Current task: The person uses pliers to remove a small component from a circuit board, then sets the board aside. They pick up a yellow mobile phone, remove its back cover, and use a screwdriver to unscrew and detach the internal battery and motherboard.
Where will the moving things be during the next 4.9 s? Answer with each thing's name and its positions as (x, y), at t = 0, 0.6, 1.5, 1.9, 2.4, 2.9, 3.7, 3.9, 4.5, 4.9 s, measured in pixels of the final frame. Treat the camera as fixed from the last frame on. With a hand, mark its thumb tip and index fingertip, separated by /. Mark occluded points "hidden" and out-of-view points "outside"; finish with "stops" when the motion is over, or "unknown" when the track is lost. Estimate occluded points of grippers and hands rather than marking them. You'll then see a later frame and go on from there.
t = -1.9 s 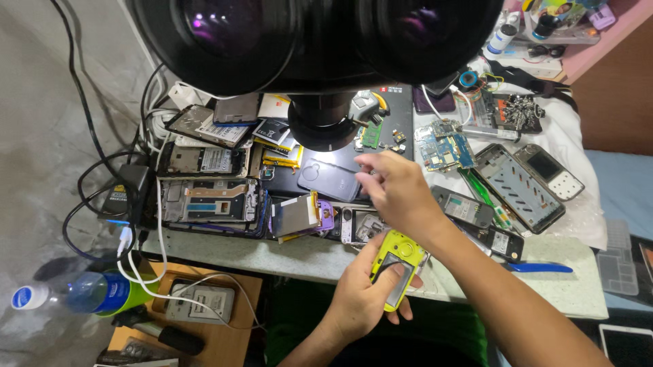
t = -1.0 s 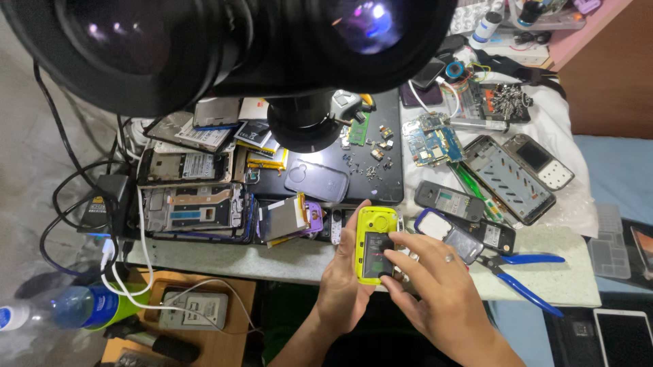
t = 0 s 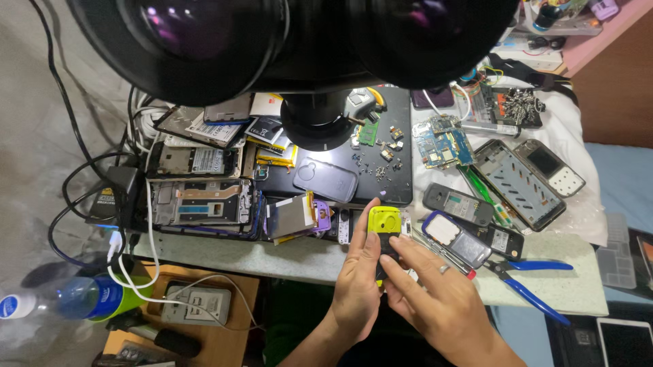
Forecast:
yellow mobile phone: (384, 241) (372, 237) (349, 255) (357, 248) (383, 247) (374, 248) (372, 241) (375, 241) (387, 256) (385, 260)
silver screwdriver with red cap: (445, 255) (445, 255) (445, 255) (445, 255) (445, 255) (445, 255) (476, 254) (497, 273) (452, 253) (428, 249)
left hand: (372, 234)/(382, 203) (370, 235)/(364, 199) (315, 239)/(343, 216) (329, 232)/(356, 213) (359, 230)/(397, 225) (351, 230)/(372, 203) (346, 214)/(376, 201) (350, 215)/(379, 202) (371, 234)/(395, 212) (370, 235)/(398, 217)
right hand: (392, 286)/(385, 257) (386, 291)/(384, 249) (333, 149)/(333, 150) (362, 178)/(355, 163) (451, 253)/(457, 260) (530, 250)/(538, 233) (489, 270)/(498, 254) (498, 281)/(501, 259) (452, 267)/(471, 253) (429, 260)/(445, 257)

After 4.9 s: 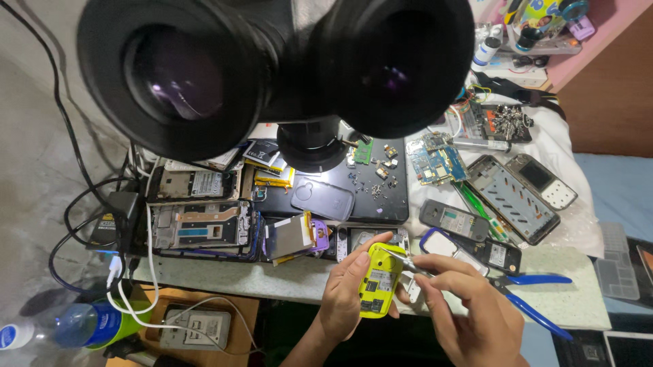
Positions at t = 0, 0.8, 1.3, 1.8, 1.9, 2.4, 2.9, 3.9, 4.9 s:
silver screwdriver with red cap: (420, 269) (418, 266) (422, 262) (409, 256) (412, 257) (409, 256) (412, 256) (416, 260) (403, 253)
left hand: (364, 254)/(392, 235) (370, 267)/(382, 231) (371, 267)/(377, 229) (370, 263)/(381, 229) stops
right hand: (422, 280)/(437, 277) (420, 288)/(428, 263) (421, 271)/(434, 265) (415, 277)/(419, 255) (417, 273)/(417, 249) (415, 273)/(417, 248) (419, 271)/(421, 246) (417, 271)/(420, 245) (421, 275)/(417, 254)

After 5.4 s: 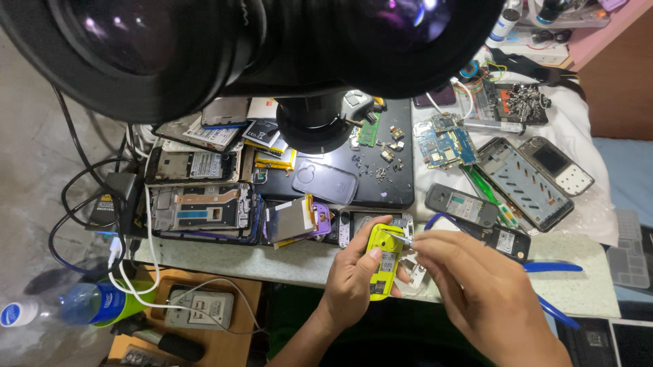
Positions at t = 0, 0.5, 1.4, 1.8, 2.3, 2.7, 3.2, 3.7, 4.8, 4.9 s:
silver screwdriver with red cap: (410, 242) (414, 245) (410, 243) (411, 243) (436, 246) (431, 249) (428, 243) (426, 243) (429, 244) (422, 242)
left hand: (377, 250)/(391, 220) (377, 250)/(391, 220) (377, 251)/(390, 220) (378, 249)/(390, 219) (367, 237)/(384, 214) stops
right hand: (424, 266)/(421, 244) (424, 265)/(424, 239) (425, 268)/(424, 239) (431, 267)/(427, 247) (446, 263)/(449, 247) (441, 265)/(442, 249) (425, 250)/(433, 235) stops

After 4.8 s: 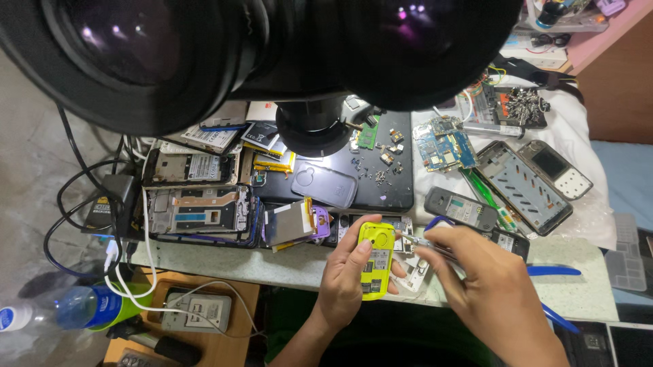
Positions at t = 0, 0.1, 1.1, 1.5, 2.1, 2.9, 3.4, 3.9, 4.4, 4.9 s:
yellow mobile phone: (375, 261) (375, 260) (376, 261) (376, 260) (376, 260) (377, 260) (376, 261) (375, 260) (373, 260) (371, 245)
silver screwdriver with red cap: (426, 246) (420, 243) (430, 246) (414, 240) (423, 243) (413, 238) (413, 239) (411, 238) (418, 242) (421, 269)
left hand: (365, 242)/(381, 217) (365, 242)/(381, 216) (366, 242)/(383, 216) (366, 241)/(382, 216) (367, 241)/(381, 215) (366, 241)/(382, 215) (368, 242)/(382, 217) (367, 241)/(382, 216) (359, 239)/(378, 216) (347, 219)/(376, 197)
right hand: (425, 252)/(430, 235) (426, 254)/(427, 235) (428, 253)/(430, 234) (427, 256)/(427, 236) (425, 257)/(430, 235) (426, 258)/(428, 237) (428, 260)/(427, 239) (427, 259)/(426, 237) (437, 261)/(434, 243) (430, 283)/(431, 267)

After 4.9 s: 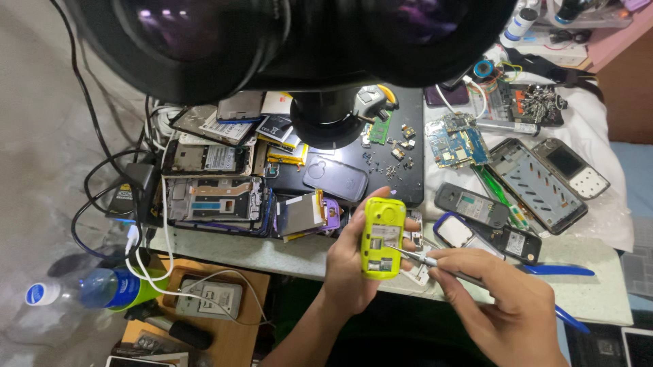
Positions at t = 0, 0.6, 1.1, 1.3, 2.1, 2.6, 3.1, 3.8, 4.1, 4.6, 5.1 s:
yellow mobile phone: (383, 239) (393, 227) (392, 224) (390, 221) (390, 222) (383, 222) (383, 226) (378, 223) (381, 227) stops
silver screwdriver with red cap: (433, 263) (424, 269) (414, 273) (423, 274) (424, 285) (425, 281) (433, 283) (434, 283) (429, 279) (432, 285) (433, 283)
left hand: (359, 212)/(389, 191) (377, 199)/(404, 180) (372, 198)/(399, 178) (369, 197)/(396, 177) (371, 197)/(400, 180) (365, 198)/(386, 178) (369, 192)/(397, 180) (359, 194)/(386, 177) (368, 199)/(393, 181) (364, 203)/(384, 188) (363, 204)/(385, 185)
right hand: (441, 278)/(442, 262) (433, 287)/(432, 272) (424, 291)/(425, 275) (427, 277)/(430, 269) (428, 293)/(436, 281) (430, 292)/(431, 276) (440, 298)/(446, 280) (442, 299)/(443, 282) (443, 302)/(438, 280) (436, 299)/(440, 283) (438, 300)/(446, 288)

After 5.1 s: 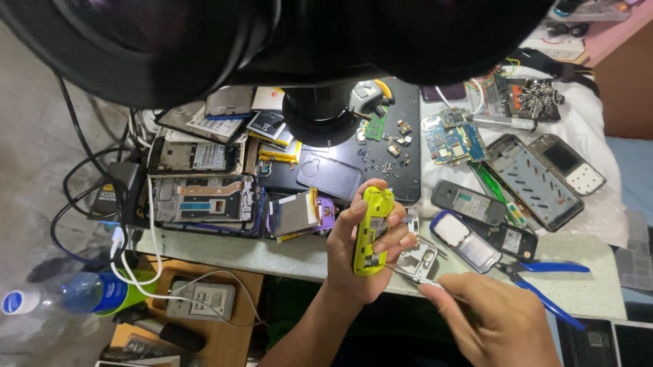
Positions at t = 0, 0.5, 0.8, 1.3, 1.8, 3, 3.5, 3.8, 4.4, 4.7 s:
yellow mobile phone: (372, 230) (363, 228) (375, 258) (386, 273) (381, 249) (378, 241) (390, 250) (394, 252) (418, 254) (421, 252)
silver screwdriver with red cap: (428, 283) (462, 264) (470, 262) (432, 266) (436, 248) (445, 245) (448, 255) hidden hidden hidden
left hand: (357, 204)/(380, 184) (343, 203)/(364, 178) (373, 226)/(377, 213) (393, 232)/(394, 235) (371, 233)/(361, 207) (377, 249)/(369, 228) (387, 260)/(381, 236) (389, 264)/(381, 220) (386, 253)/(398, 224) (383, 254)/(398, 228)
right hand: (433, 301)/(441, 288) (460, 274)/(457, 258) (468, 263)/(462, 252) (457, 282)/(458, 264) (422, 264)/(428, 236) (453, 263)/(457, 251) (446, 264)/(451, 243) (399, 276)/(416, 229) (409, 276)/(424, 226) (409, 277)/(425, 225)

